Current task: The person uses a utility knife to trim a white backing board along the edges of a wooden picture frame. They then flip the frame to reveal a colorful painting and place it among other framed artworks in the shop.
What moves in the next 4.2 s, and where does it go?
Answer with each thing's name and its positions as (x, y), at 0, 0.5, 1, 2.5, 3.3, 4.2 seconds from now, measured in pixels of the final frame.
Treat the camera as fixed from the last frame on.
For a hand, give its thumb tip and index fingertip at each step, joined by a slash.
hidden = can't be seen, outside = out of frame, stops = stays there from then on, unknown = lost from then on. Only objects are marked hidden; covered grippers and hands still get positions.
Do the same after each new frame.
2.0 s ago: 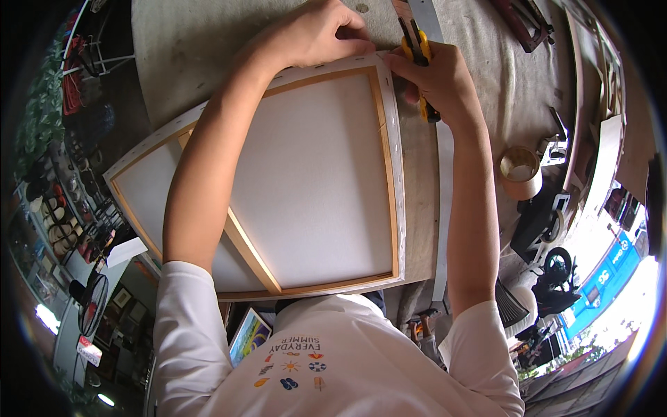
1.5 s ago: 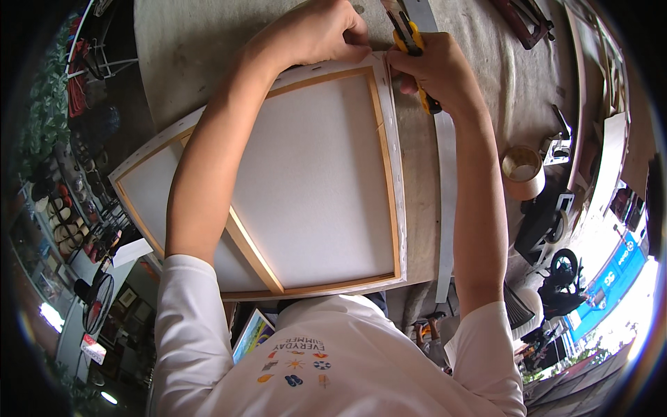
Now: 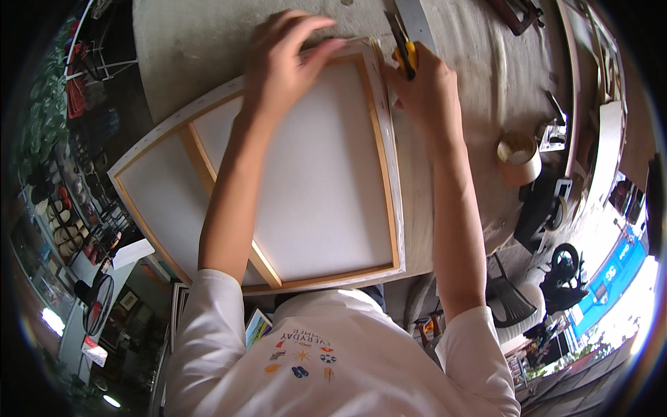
white canvas on wooden frame: (266, 172) (260, 189) (254, 208) (258, 154) stops
yellow and black utility knife: (405, 56) (418, 244) (423, 229) (391, 291) (374, 296) (378, 292)
long metal ruler: (419, 26) (419, 26) (419, 26) (384, 136) (365, 134) (358, 152)
left hand: (334, 39)/(327, 27) (156, 224)/(145, 224) (172, 253)/(175, 246) (305, 184)/(300, 181) (352, 13)/(329, 6) (343, 9)/outside
right hand: (390, 68)/(403, 67) (410, 244)/(417, 243) (416, 235)/(421, 233) (383, 289)/(396, 287) (371, 290)/(384, 286) (366, 282)/(389, 268)

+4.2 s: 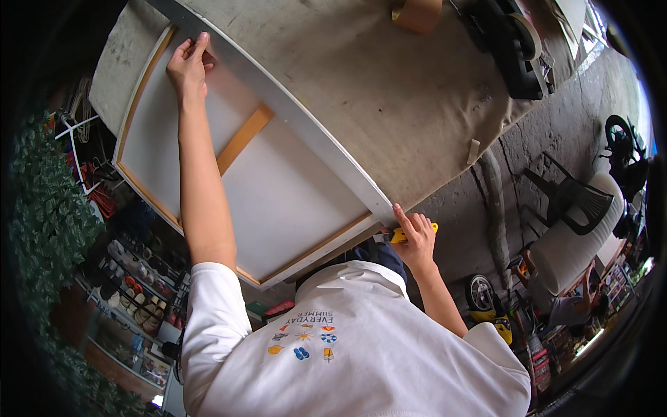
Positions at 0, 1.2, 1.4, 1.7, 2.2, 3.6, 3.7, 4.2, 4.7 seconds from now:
yellow and black utility knife: (400, 235) (398, 240) (397, 240) (397, 242) (397, 241) (212, 7) (214, 9) (217, 9) (244, 34)
long metal ruler: (292, 113) (281, 99) (280, 98) (290, 112) (305, 127) (279, 87) (278, 88) (282, 91) (286, 95)
left hand: (206, 34)/(195, 39) (210, 33)/(196, 39) (234, 43)/(190, 35) (299, 111)/(248, 58) (299, 113)/(253, 69) (325, 122)/(272, 75) stops
right hand: (386, 230)/(396, 203) (392, 232)/(399, 206) (392, 231)/(399, 205) (392, 232)/(399, 206) (391, 233)/(397, 206) (208, 8)/(206, 6) (209, 9)/(208, 8) (215, 11)/(214, 12) (237, 30)/(237, 33)

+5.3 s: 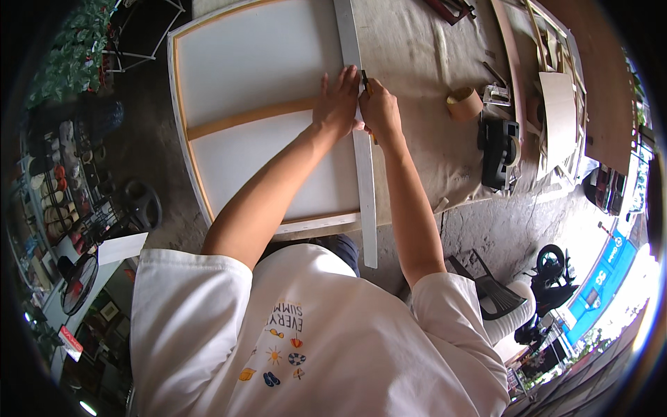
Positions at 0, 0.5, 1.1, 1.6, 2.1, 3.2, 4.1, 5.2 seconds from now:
yellow and black utility knife: (368, 94) (370, 139) (373, 194) (376, 236) (386, 66) (350, 5) (370, 86) (411, 237)
long metal ruler: (359, 109) (356, 111) (354, 123) (356, 126) (358, 110) (358, 105) (356, 110) (370, 114)
left hand: (358, 124)/(357, 74) (357, 122)/(353, 72) (355, 118)/(351, 70) (355, 119)/(352, 69) (360, 126)/(354, 74) (361, 130)/(355, 77) (357, 124)/(353, 74) (352, 71)/(353, 50)
right hand: (366, 90)/(365, 83) (370, 143)/(370, 133) (373, 199)/(375, 186) (375, 236)/(378, 222) (382, 69)/(381, 61) (351, 5)/(345, 5) (370, 81)/(371, 71) (400, 231)/(416, 229)

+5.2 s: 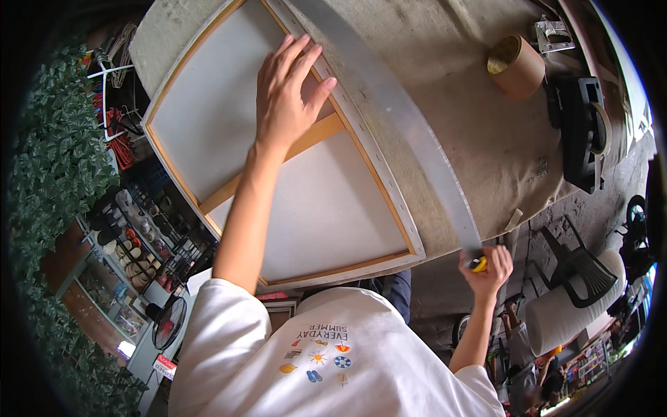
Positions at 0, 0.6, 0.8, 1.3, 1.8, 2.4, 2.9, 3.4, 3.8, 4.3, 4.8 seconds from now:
yellow and black utility knife: (478, 264) (455, 234) (454, 231) (456, 243) (439, 265) (428, 264) (430, 265) (444, 238) (419, 163) (418, 141) (418, 202)
long metal ruler: (401, 109) (478, 168) stops
left hand: (333, 77)/(321, 47) (348, 89)/(340, 73) (369, 136)/(361, 118) (412, 233)/(401, 219) (413, 243)/(412, 234) (414, 239)/(414, 229) (415, 237)/(415, 228) (393, 175)/(375, 136) (316, 22)/outside outside (183, 165)/(178, 168)
right hand: (465, 257)/(483, 254) (444, 229)/(453, 222) (440, 222)/(449, 219) (444, 235)/(453, 232) (434, 264)/(441, 253) (424, 272)/(430, 256) (429, 276)/(432, 261) (428, 235)/(441, 222) (404, 168)/(415, 156) (393, 141)/(413, 143) (397, 207)/(414, 189)

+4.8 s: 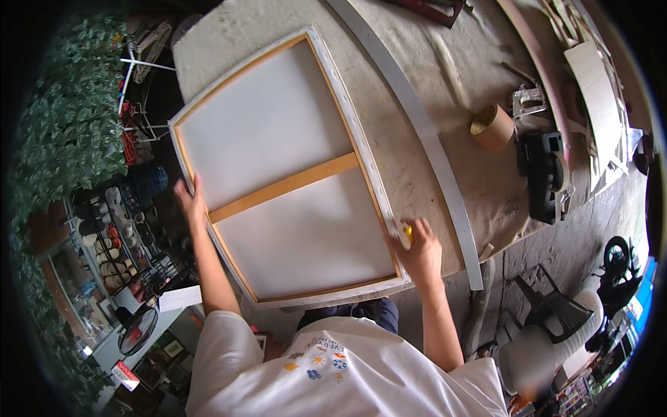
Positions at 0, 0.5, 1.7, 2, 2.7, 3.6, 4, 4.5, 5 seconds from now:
white canvas on wooden frame: (287, 182) (265, 203) (291, 179) (296, 194) stops
yellow and black utility knife: (407, 232) (368, 156) (489, 274) (434, 311) (431, 312) (423, 289) stops
long metal ruler: (422, 125) (422, 125) (421, 92) (397, 123) (411, 151) (377, 147) (377, 146) (377, 149) (375, 157)
left hand: (198, 175)/(190, 176) (212, 252)/(222, 242) (281, 262)/(293, 267) (312, 243)/(310, 253) (394, 110)/(383, 107) (369, 86)/(362, 89) (373, 85)/(361, 88) (374, 85)/(361, 87) (368, 86)/(358, 86)
right hand: (390, 236)/(405, 222) (372, 168)/(378, 159) (476, 277)/(487, 268) (427, 309)/(439, 308) (422, 305)/(437, 302) (413, 288)/(433, 264) stops

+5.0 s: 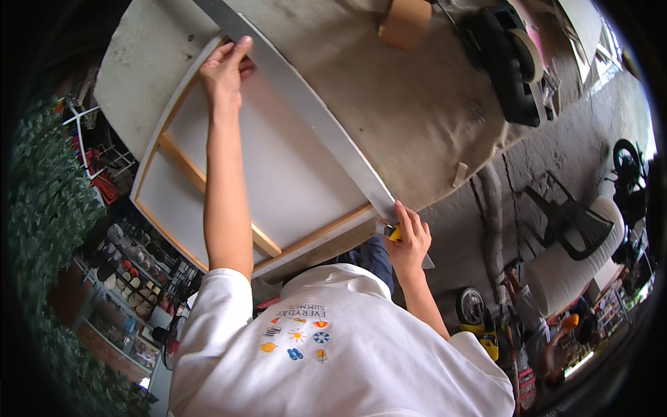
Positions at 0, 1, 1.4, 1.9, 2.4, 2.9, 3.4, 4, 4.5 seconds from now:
yellow and black utility knife: (394, 234) (392, 233) (390, 233) (318, 39) (266, 21) (271, 25) (279, 35) (304, 65) (337, 104)
long metal ruler: (304, 102) (303, 93) (316, 116) (319, 103) (325, 107) (327, 108) (329, 110) (328, 109) (332, 114)
left hand: (250, 40)/(245, 44) (265, 45)/(233, 42) (337, 139)/(290, 77) (345, 136)/(295, 76) (348, 139)/(300, 76) unknown
right hand: (389, 230)/(399, 202) (388, 223)/(399, 200) (391, 231)/(397, 201) (326, 59)/(327, 37) (264, 21)/(265, 17) (268, 25)/(267, 23) (275, 32)/(274, 27) (301, 68)/(300, 54) (337, 110)/(332, 96)

